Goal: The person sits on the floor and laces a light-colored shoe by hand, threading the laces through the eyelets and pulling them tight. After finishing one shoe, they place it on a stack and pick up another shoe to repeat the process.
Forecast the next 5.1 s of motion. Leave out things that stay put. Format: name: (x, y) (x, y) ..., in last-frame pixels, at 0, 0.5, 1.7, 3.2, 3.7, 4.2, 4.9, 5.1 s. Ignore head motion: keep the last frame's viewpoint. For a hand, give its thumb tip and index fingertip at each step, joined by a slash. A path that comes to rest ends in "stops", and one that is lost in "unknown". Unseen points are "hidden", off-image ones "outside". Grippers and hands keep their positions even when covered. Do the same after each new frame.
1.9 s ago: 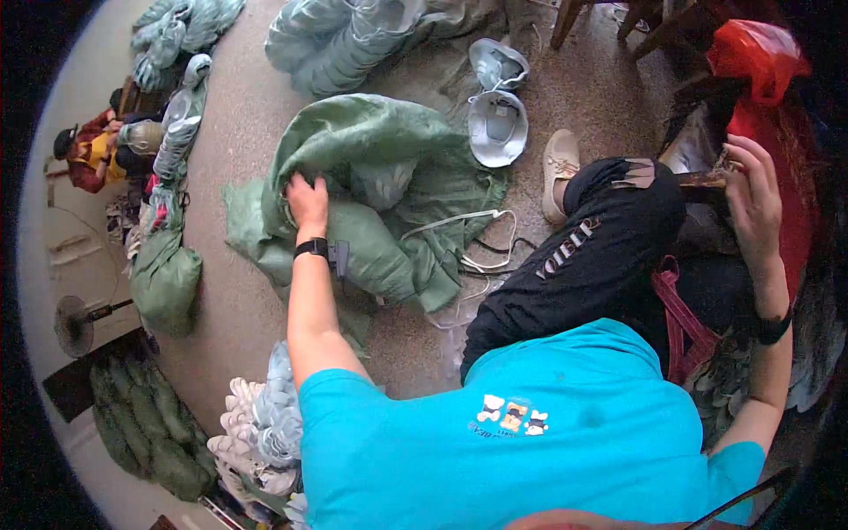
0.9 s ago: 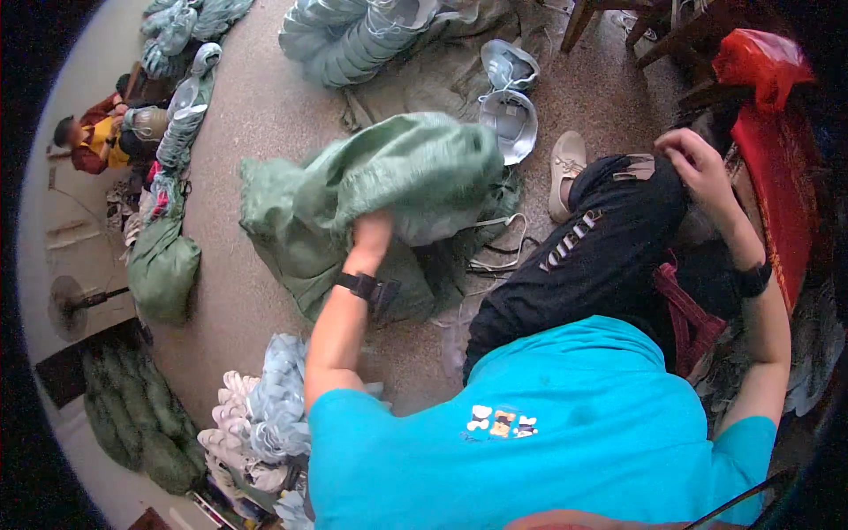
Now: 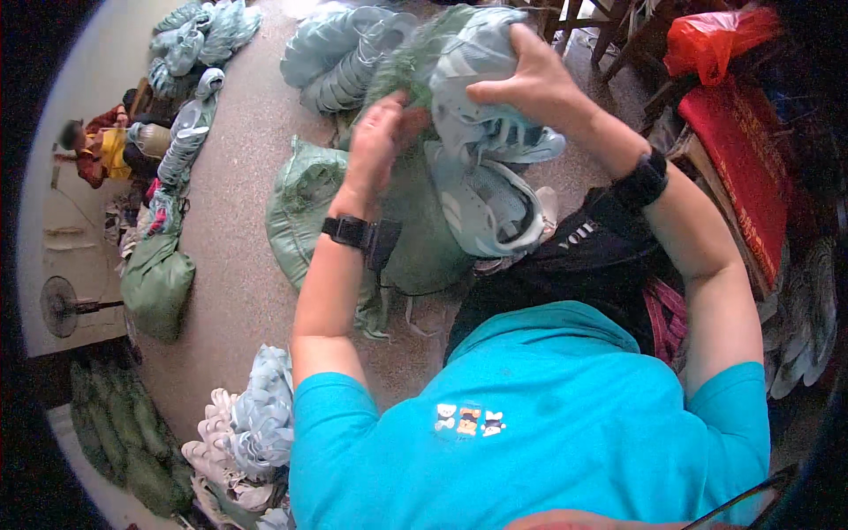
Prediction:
green woven sack: (384, 192) (376, 219) (343, 197) stops
bundle of light blue shoe uppers: (488, 132) (595, 93) (468, 163) (481, 163) (477, 165) (483, 164) (485, 143) (477, 138)
white tying strap: hidden (519, 102) hidden (491, 163) hidden hidden (485, 144) (482, 150)
left hand: (392, 108)/(407, 101) (305, 243)/(297, 232) (490, 179)/(460, 139) (488, 141)/(491, 137) (490, 164)/(489, 163) (495, 158)/(497, 158) (475, 152)/(478, 151) (476, 150)/(479, 150)
right hand: (469, 87)/(493, 47) (586, 18)/outside (565, 157)/(564, 153) (559, 183)/(546, 176) (557, 180)/(550, 176) (560, 177)/(557, 175) (527, 160)/(509, 154) (504, 174)/(490, 165)

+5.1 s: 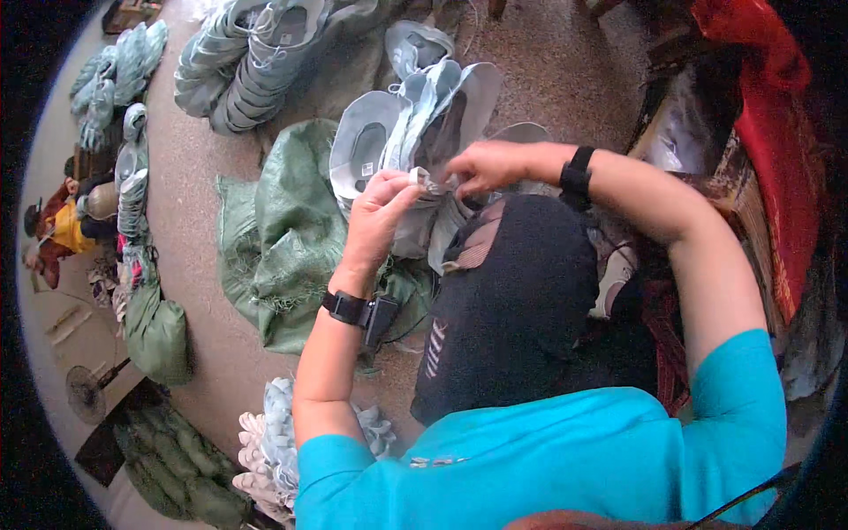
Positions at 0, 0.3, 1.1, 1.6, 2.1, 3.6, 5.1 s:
bundle of light blue shoe uppers: (417, 159) (416, 154) (426, 162) (428, 162) (431, 165) (440, 214) (440, 214)
light blue shoe upper: hidden hidden hidden hidden hidden (493, 359) (688, 413)
white tying strap: (427, 182) (433, 165) (470, 160) (485, 147) (547, 119) hidden hidden
left hand: (415, 192)/(421, 186) (411, 169)/(419, 162) (434, 174)/(421, 165) (445, 168)/(442, 151) (434, 159)/(429, 158) (655, 196)/(667, 190) (796, 399)/(786, 360)
right hand: (465, 196)/(445, 182) (455, 173)/(459, 166) (507, 148)/(514, 143) (531, 124)/(510, 111) (699, 74)/(678, 64) (639, 410)/(634, 322) unknown

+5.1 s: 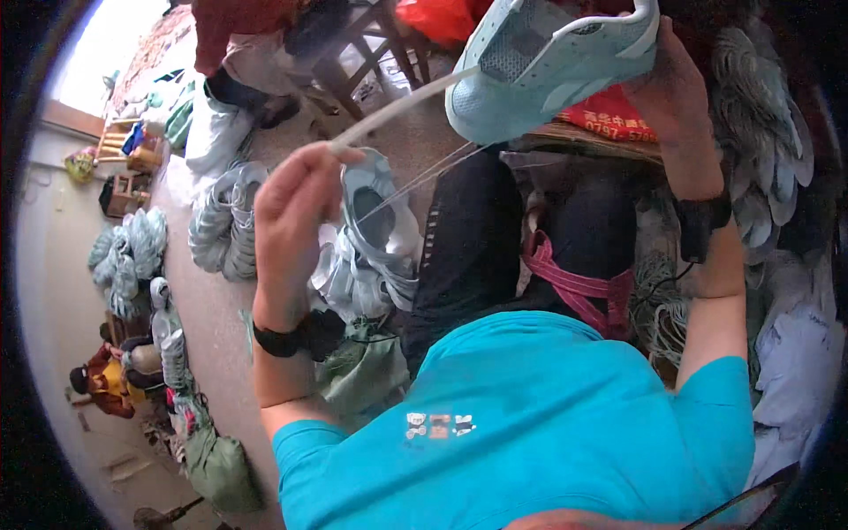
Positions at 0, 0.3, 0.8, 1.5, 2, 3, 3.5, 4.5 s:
light blue shoe upper: (550, 66) (568, 61) (569, 4) (626, 57) (617, 41) (613, 191) (587, 190) (573, 216)
light blue shoe upper: (375, 212) (375, 212) (417, 210) (398, 201) (422, 183) (429, 173) (454, 133) (497, 167)
white tying strap: (398, 106) (458, 181) (504, 135) (492, 164) (435, 185) stops
left hand: (334, 161)/(356, 158) (349, 200)/(364, 195) (390, 252)/(395, 247) (324, 307)/(332, 313) (371, 160)/(366, 140) (401, 158)/(406, 163) (488, 166)/(490, 140) (546, 184)/(537, 143)

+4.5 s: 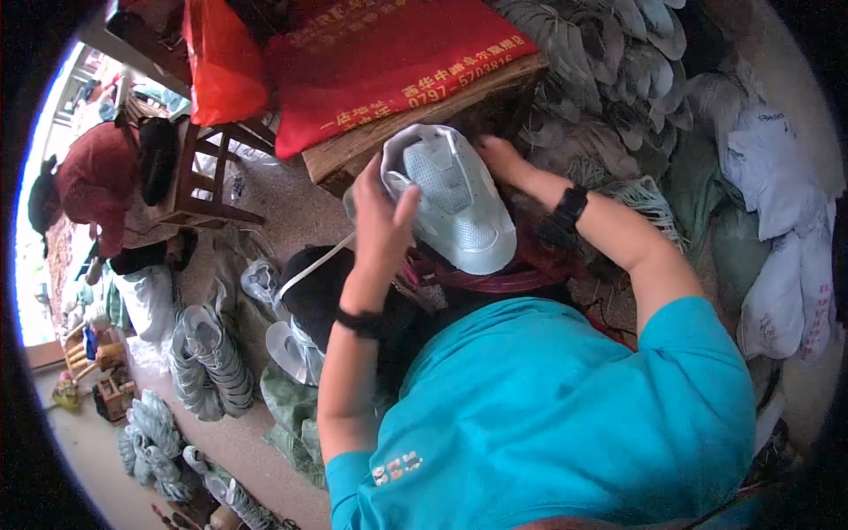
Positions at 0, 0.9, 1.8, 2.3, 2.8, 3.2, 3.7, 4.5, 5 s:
light blue shoelace: hidden hidden hidden (607, 200) (552, 172) (514, 196) (475, 214) (464, 194) (466, 195)
left hand: (407, 186)/(376, 154) (411, 435)/(421, 436) (371, 286)/(383, 283) (409, 240)/(417, 239) (449, 230)/(450, 203) (459, 254)/(470, 264) (476, 234)/(476, 234) (452, 219)/(455, 196) (452, 219)/(457, 197)
right hand: (469, 153)/(471, 154) (558, 309)/(558, 309) (610, 224)/(614, 216) (603, 209)/(602, 203) (557, 179)/(556, 178) (575, 156)/(571, 153) (489, 219)/(461, 206) (482, 190)/(486, 182) (481, 195)/(483, 184)

